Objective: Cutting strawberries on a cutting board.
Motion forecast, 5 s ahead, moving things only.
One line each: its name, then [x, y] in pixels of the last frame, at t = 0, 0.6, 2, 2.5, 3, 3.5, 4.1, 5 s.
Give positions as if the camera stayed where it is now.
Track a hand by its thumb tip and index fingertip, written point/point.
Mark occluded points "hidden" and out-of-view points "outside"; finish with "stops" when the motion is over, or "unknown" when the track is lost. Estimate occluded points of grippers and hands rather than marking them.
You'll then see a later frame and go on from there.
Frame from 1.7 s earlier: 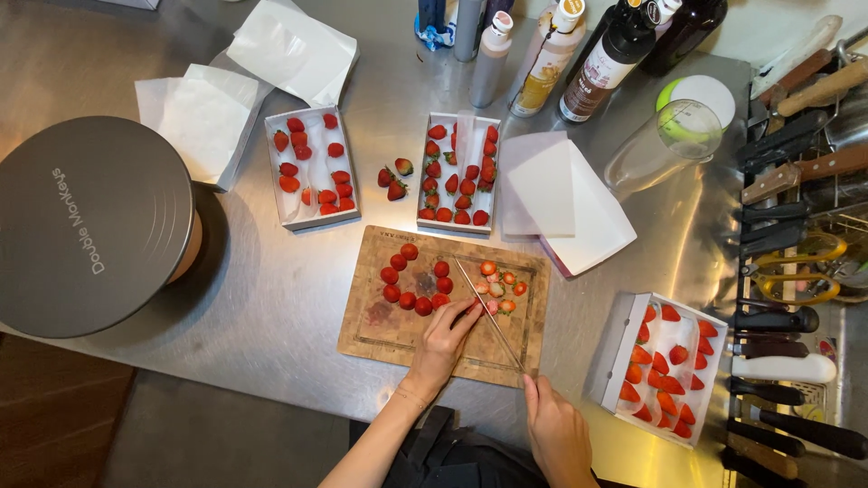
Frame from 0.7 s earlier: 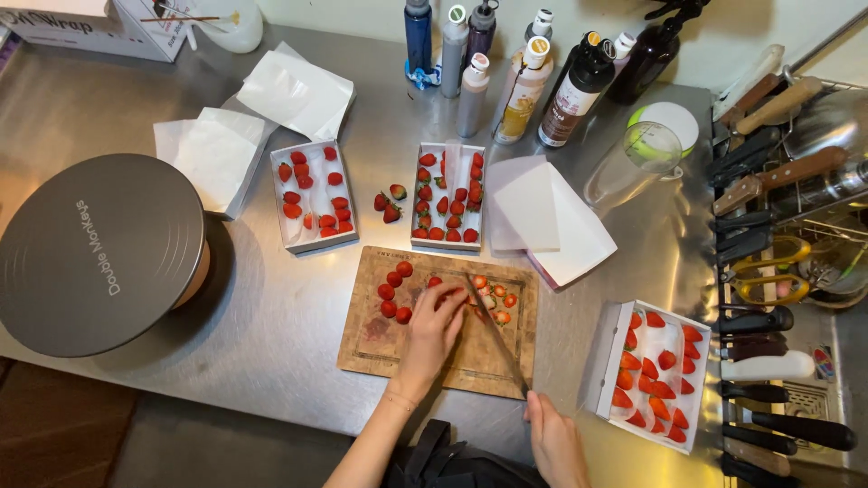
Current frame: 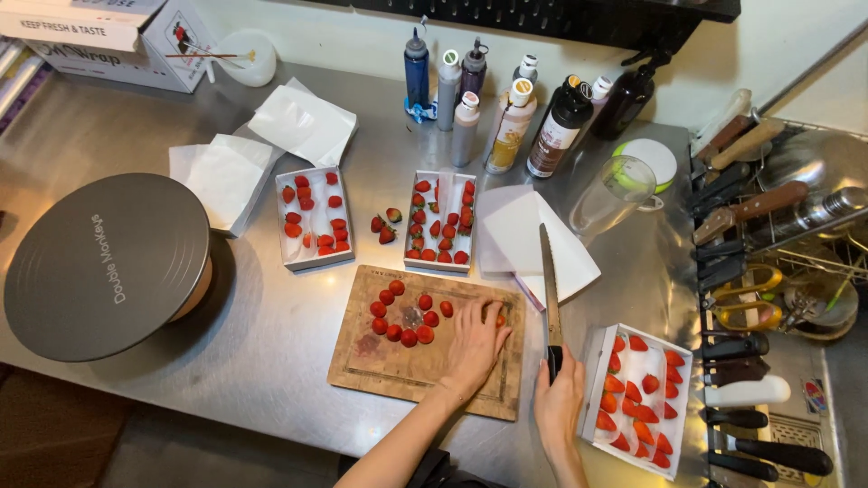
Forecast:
bunch of cut strawberry tops: [499, 317] [431, 307] [274, 271] [289, 282] outside hidden hidden hidden
three whole leafy strawberries: [387, 225] [387, 225] hidden [352, 298] outside hidden hidden hidden
left hand: [508, 328]/[496, 303] [421, 269]/[430, 277] [274, 231]/[274, 232] [280, 246]/[283, 258] outside outside outside [376, 279]/[375, 272]
right hand: [545, 362]/[564, 344] [543, 357]/[569, 333] [373, 222]/[388, 212] [367, 287]/[356, 280] outside outside outside [474, 306]/[474, 297]

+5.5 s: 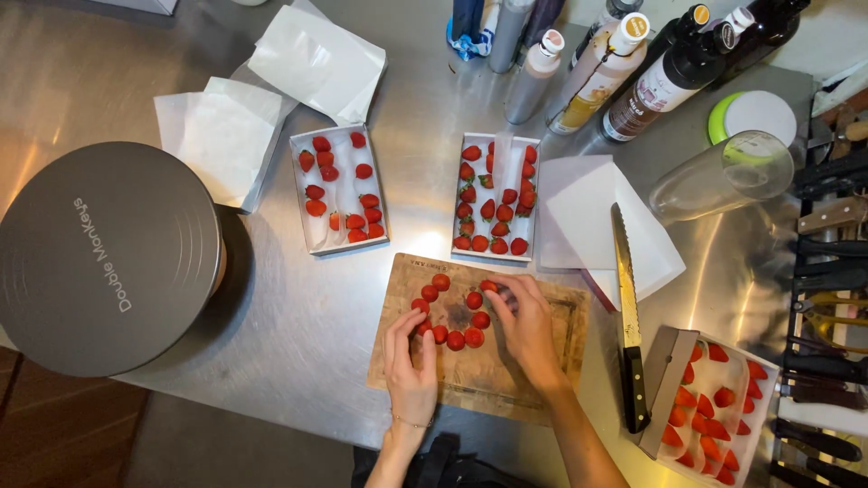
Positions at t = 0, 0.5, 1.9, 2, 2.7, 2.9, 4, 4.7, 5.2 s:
serrated knife with black handle: [629, 319] [629, 319] [629, 319] [629, 319] [622, 315] [629, 325] [687, 428] [687, 428] [664, 361]
bunch of trimmed strawberries: [449, 314] [441, 324] [470, 334] [481, 340] [487, 333] stops
single red strawberry: [488, 287] [459, 291] hidden hidden hidden hidden hidden hidden hidden
single red strawberry: [462, 243] [462, 243] [462, 243] [462, 243] hidden hidden [585, 430] [566, 399] [559, 364]
left hand: [426, 331]/[419, 315] [398, 341]/[386, 322] [471, 303]/[473, 288] [482, 308]/[487, 294] [477, 240]/[478, 227] [482, 242]/[482, 218] outside/[592, 476] [590, 464]/[572, 420] [576, 393]/[569, 372]
right hand: [492, 294]/[494, 278] [481, 316]/[489, 300] [475, 309]/[478, 296] [489, 316]/[493, 301] [601, 343]/[623, 324] [614, 372]/[648, 352] outside/[624, 451] [593, 427]/[576, 394] [609, 385]/[658, 366]

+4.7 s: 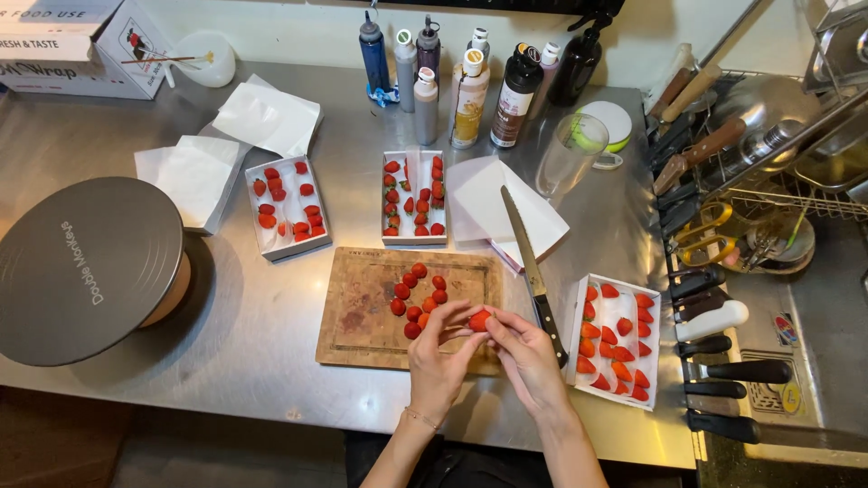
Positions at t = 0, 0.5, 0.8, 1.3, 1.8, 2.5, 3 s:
serrated knife with black handle: [533, 275] [531, 258] [537, 264] [541, 277] [504, 337] [504, 343] [519, 284]
left hand: [484, 334]/[463, 299] [492, 320]/[483, 304] [490, 320]/[480, 298] [484, 316]/[475, 303] [479, 313]/[477, 298] [480, 315]/[477, 301] [427, 258]/[429, 245]
right hand: [494, 324]/[484, 309] [518, 311]/[547, 284] [531, 319]/[555, 298] [526, 311]/[548, 309] [515, 373]/[528, 387] [516, 373]/[526, 388] [530, 318]/[537, 322]

